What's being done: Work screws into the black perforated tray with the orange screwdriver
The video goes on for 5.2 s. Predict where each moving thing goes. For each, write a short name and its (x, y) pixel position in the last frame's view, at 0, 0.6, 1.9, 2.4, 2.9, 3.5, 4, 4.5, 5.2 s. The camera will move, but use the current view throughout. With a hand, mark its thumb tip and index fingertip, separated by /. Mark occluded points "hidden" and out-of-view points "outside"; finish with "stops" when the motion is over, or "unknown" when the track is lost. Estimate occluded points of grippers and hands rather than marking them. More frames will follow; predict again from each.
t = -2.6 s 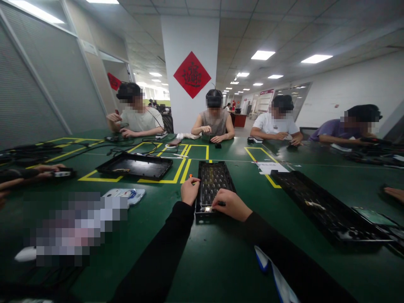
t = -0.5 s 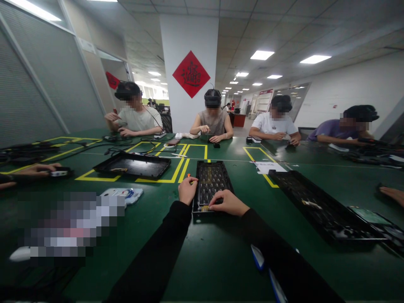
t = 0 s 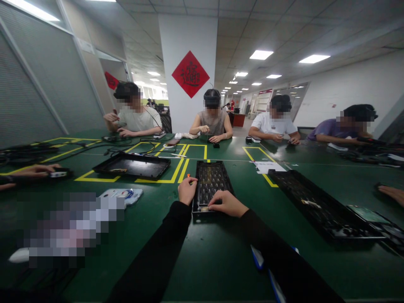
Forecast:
left hand: (195, 182)/(197, 181) (195, 182)/(197, 181) (195, 181)/(197, 180) (195, 181)/(197, 180) (195, 182)/(197, 181) (184, 182)/(182, 185) (192, 181)/(187, 185) (191, 179)/(189, 180) (197, 177)/(190, 168)

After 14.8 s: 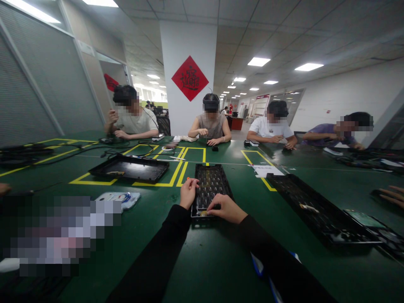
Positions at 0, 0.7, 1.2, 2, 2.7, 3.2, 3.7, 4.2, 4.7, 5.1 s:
orange-handled screwdriver: hidden hidden hidden hidden hidden hidden hidden (188, 183) (186, 180) (213, 177)
left hand: (196, 181)/(199, 181) (196, 181)/(199, 181) (196, 181)/(199, 181) (196, 181)/(198, 181) (196, 181)/(199, 181) (196, 180)/(199, 181) (194, 179)/(196, 179) (191, 187)/(187, 186) (187, 184)/(185, 186) (204, 184)/(207, 179)
right hand: (209, 213)/(208, 212) (208, 214)/(207, 212) (208, 213)/(207, 212) (208, 213)/(207, 212) (208, 212)/(207, 211) (208, 212)/(207, 212) (208, 213)/(207, 212) (208, 212)/(208, 212) (209, 213)/(208, 212) (217, 191)/(219, 180)

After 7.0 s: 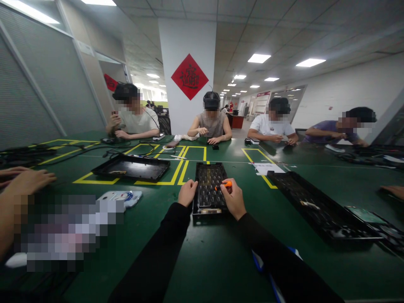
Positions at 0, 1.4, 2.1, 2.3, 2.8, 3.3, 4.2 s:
orange-handled screwdriver: (225, 185) (227, 184) (225, 186) (224, 186) (221, 181) (216, 182) (220, 182)
right hand: (224, 186)/(224, 184) (227, 185)/(226, 183) (225, 186)/(224, 184) (223, 187)/(223, 185) (219, 182)/(221, 182) (213, 186)/(212, 179) (217, 185)/(217, 182)

